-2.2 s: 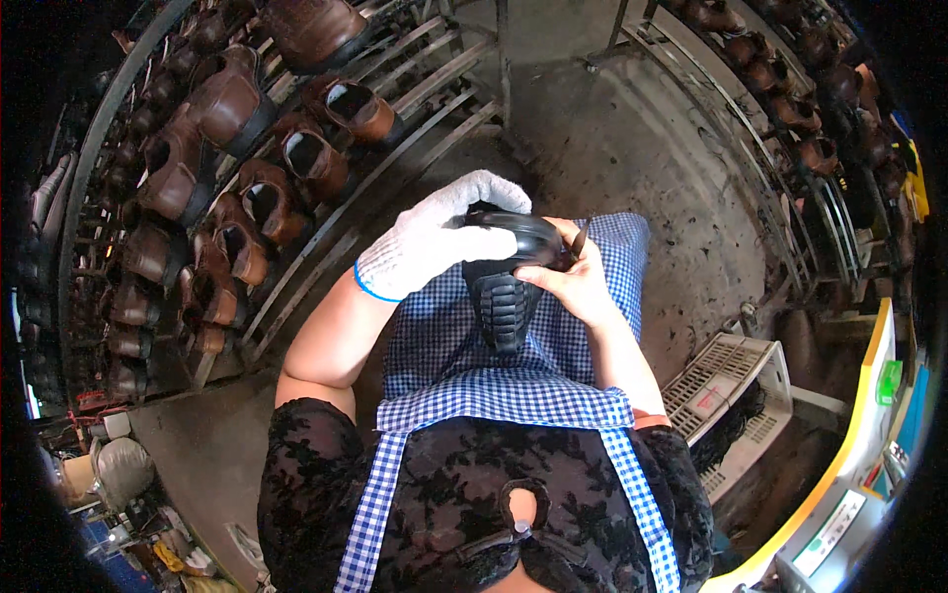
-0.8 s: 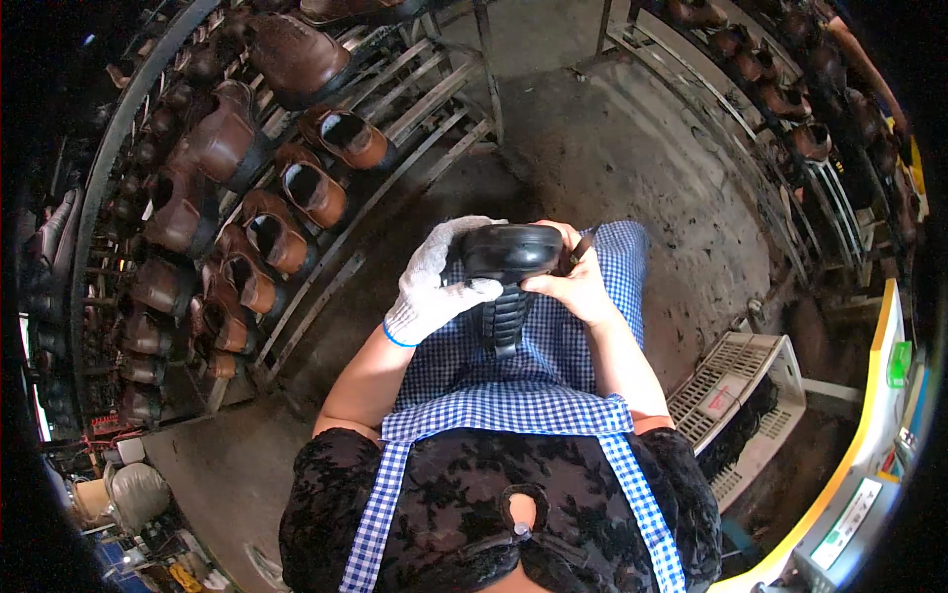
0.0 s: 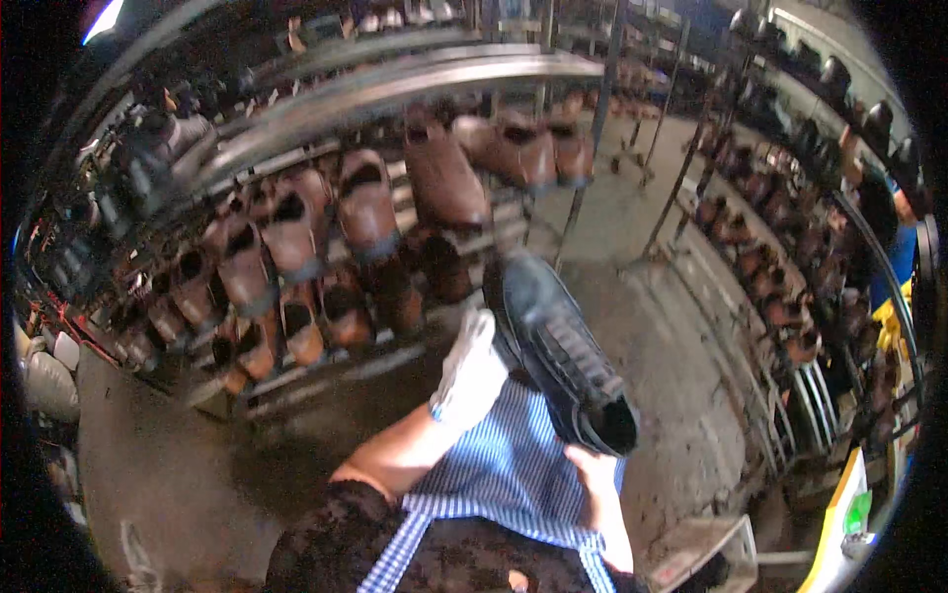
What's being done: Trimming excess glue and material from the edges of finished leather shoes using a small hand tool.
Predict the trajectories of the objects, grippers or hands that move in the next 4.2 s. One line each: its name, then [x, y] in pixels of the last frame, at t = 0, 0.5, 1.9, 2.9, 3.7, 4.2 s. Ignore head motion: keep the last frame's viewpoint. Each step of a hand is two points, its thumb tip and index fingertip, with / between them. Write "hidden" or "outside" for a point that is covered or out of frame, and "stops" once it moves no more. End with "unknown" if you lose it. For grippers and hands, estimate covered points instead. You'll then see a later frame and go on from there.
black leather shoe: [560, 353] [523, 331] [494, 401] [589, 237] hidden hidden
small trimming knife: [609, 407] [635, 386] hidden hidden hidden [564, 363]
left hand: [474, 316]/[490, 300] [450, 328]/[489, 268] [459, 373]/[479, 341] [459, 329]/[478, 273] [414, 406]/[426, 394] [424, 358]/[441, 371]
right hand: [563, 453]/[599, 404] [566, 436]/[575, 397] [537, 489]/[548, 435] [613, 386]/[657, 323] outside [549, 361]/[539, 379]

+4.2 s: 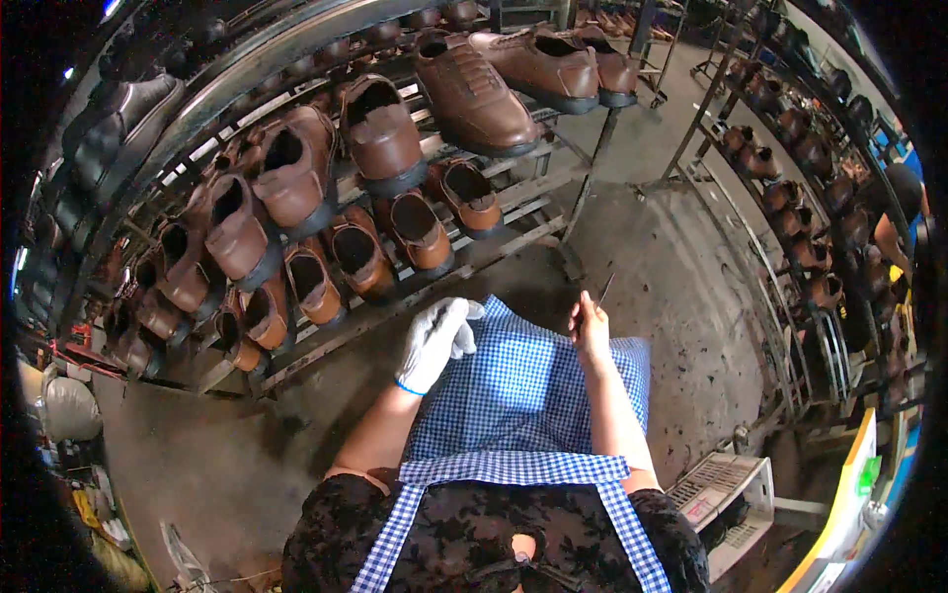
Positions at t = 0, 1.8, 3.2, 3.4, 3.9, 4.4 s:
small trimming knife: [601, 295] hidden hidden hidden hidden [640, 427]
dark brown leather shoe: [542, 67] [618, 374] [574, 321] [603, 310] [576, 369] [581, 411]
left hand: [458, 303]/[478, 315] [580, 318]/[605, 351] [591, 427]/[600, 414] [591, 443]/[614, 411] [578, 344]/[569, 285] [594, 395]/[611, 343]
right hand: [585, 293]/[576, 313] [641, 381]/[661, 320] [624, 372]/[601, 363] [624, 380]/[596, 371] [588, 377]/[580, 376] [634, 392]/[629, 374]

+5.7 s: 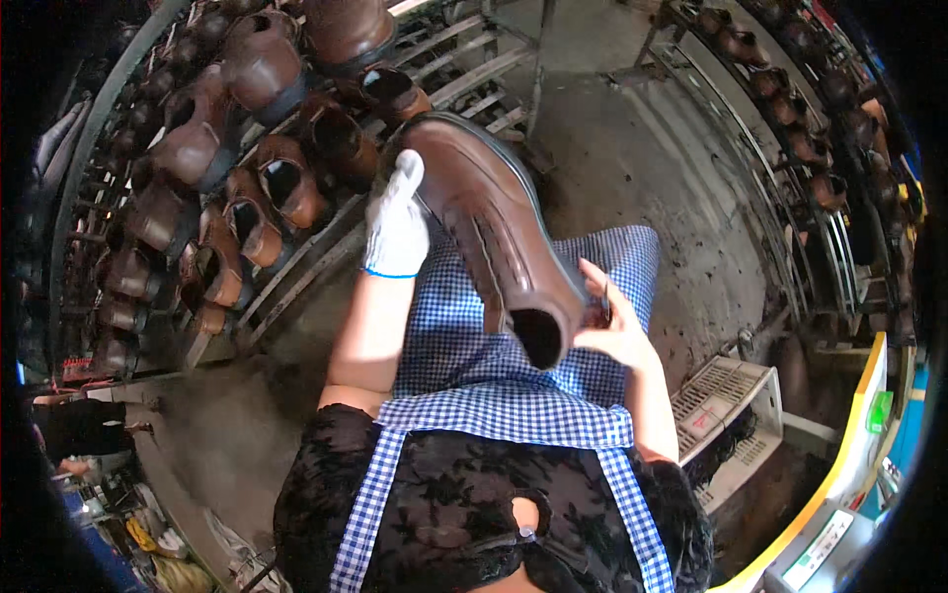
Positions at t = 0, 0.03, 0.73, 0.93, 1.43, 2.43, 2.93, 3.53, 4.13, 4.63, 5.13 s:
small trimming knife: [595, 313] [596, 306] [588, 148] [581, 100] outside [579, 71] [588, 112] [696, 220] [784, 373] [777, 384] [774, 353]
dark brown leather shoe: [495, 237] [502, 235] [536, 218] [565, 190] outside [477, 2] [518, 30] [527, 60] stops
dark brown leather shoe: outside outside outside outside outside outside outside [705, 18] hidden hidden [866, 321]
left hand: [427, 162]/[440, 138] [417, 155]/[435, 137] [435, 157]/[450, 155] [436, 183]/[449, 168] [418, 209]/[421, 184] [243, 220]/[251, 201] [250, 235]/[254, 213] [572, 323]/[581, 298] [754, 306]/[783, 226] [751, 351]/[772, 334] [700, 245]/[714, 244]
right hand: [573, 333]/[588, 266] [572, 347]/[592, 266] [632, 277]/[616, 281] [640, 280]/[642, 251] outside [505, 44]/[491, 46] [563, 97]/[541, 117] [706, 103]/[716, 107] [771, 307]/[777, 316] [730, 366]/[786, 325] [726, 306]/[765, 279]

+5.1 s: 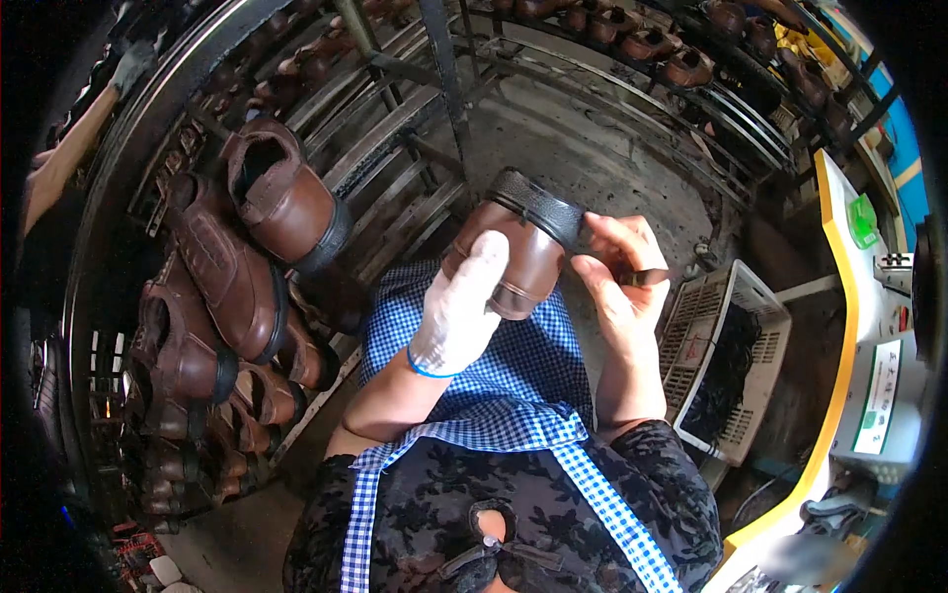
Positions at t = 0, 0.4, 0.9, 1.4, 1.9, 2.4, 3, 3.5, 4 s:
small trimming knife: [646, 277] [566, 312] [555, 241] [533, 237] [527, 238] [517, 239] [514, 238] [570, 265] hidden
dark brown leather shoe: [512, 245] [487, 251] [470, 235] [461, 235] [454, 237] [453, 244] [451, 245] [473, 260] [478, 247]
left hand: [492, 237]/[525, 220] [522, 281]/[523, 247] [520, 272]/[514, 232] [523, 272]/[520, 239] [526, 278]/[521, 239] [520, 282]/[511, 241] [524, 286]/[511, 240] [536, 306]/[533, 266] [510, 295]/[526, 265]
right hand: [564, 267]/[588, 218] [557, 253]/[544, 229] [563, 280]/[562, 233] [550, 288]/[540, 247] [544, 289]/[535, 251] [534, 290]/[525, 251] [536, 278]/[522, 243] [542, 247]/[547, 235] [554, 343]/[556, 323]

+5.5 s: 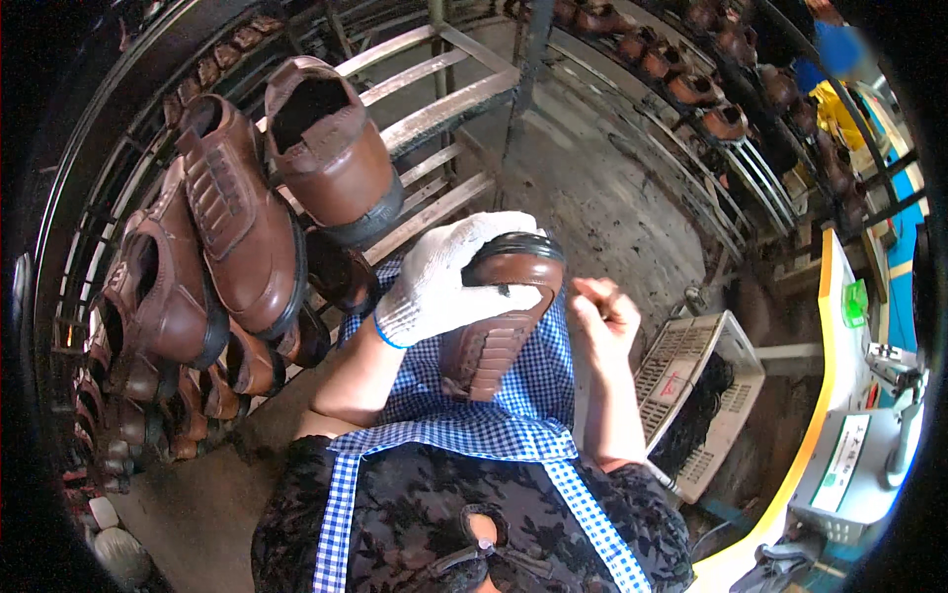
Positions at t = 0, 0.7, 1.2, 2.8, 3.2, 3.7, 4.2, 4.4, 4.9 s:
small trimming knife: hidden [530, 352] [540, 306] [540, 306] [540, 306] [577, 303] hidden hidden hidden
dark brown leather shoe: [501, 314] [471, 361] [499, 332] [506, 331] [501, 335] [490, 331] [507, 245] [490, 132] [433, 78]
left hand: [525, 289]/[525, 216] [520, 342]/[533, 289] [505, 330]/[519, 270] [499, 328]/[501, 271] [497, 328]/[499, 271] [493, 317]/[497, 257] [474, 246]/[434, 184] [430, 319]/[401, 276] [376, 309]/[353, 279]
right hand: [566, 306]/[571, 288] [556, 327]/[560, 313] [566, 333]/[546, 307] [576, 331]/[552, 310] [570, 332]/[554, 309] [556, 315]/[559, 273] [588, 285]/[572, 276] [584, 209]/[555, 179] [472, 150]/[450, 166]

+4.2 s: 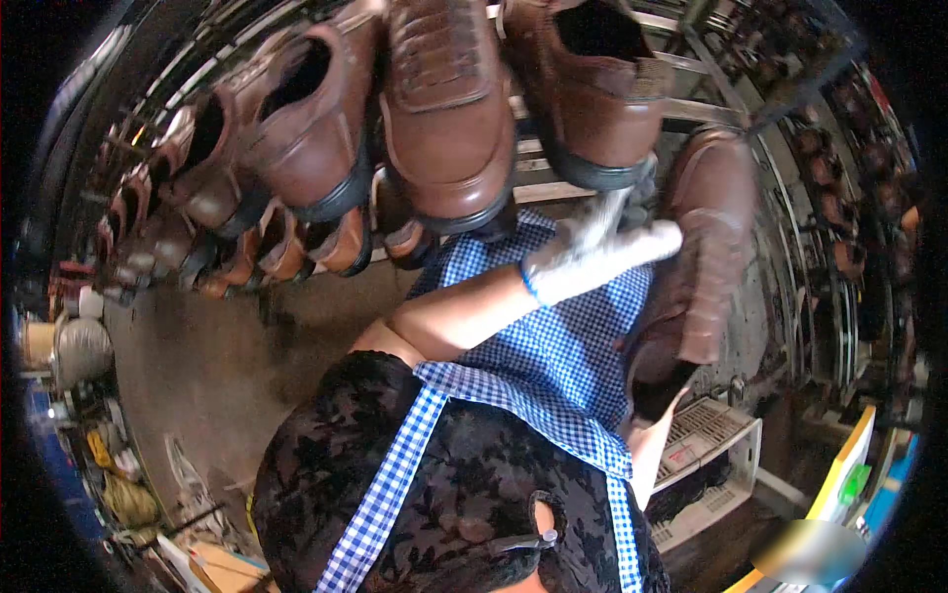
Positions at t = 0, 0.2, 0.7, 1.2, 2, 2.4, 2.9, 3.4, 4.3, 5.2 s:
small trimming knife: hidden hidden hidden hidden hidden [605, 322] [656, 327] [613, 383] [617, 319] [623, 319]
dark brown leather shoe: [693, 267] [738, 168] [734, 96] [719, 84] [719, 84] [719, 84] [719, 84] hidden hidden hidden
tan leather shoe: [509, 190] [509, 190] [509, 190] [509, 190] [576, 264] [571, 300] [569, 323] [552, 353] [540, 329] [536, 327]
left hand: [659, 248]/[653, 171] [580, 287]/[586, 234] [512, 244]/[505, 204] [538, 199]/[526, 181] [573, 389]/[584, 363] [594, 271]/[595, 210] [587, 318]/[619, 255] [601, 369]/[629, 318] [563, 323]/[590, 263] [554, 317]/[581, 261]
right hand: [689, 331]/[676, 314] [748, 274]/[730, 230] [684, 161]/[657, 161] [653, 97]/[646, 106] [604, 295]/[575, 283] [593, 325]/[586, 310] [635, 325]/[642, 301] [646, 378]/[653, 367] [630, 350]/[626, 324] [648, 355]/[638, 328]

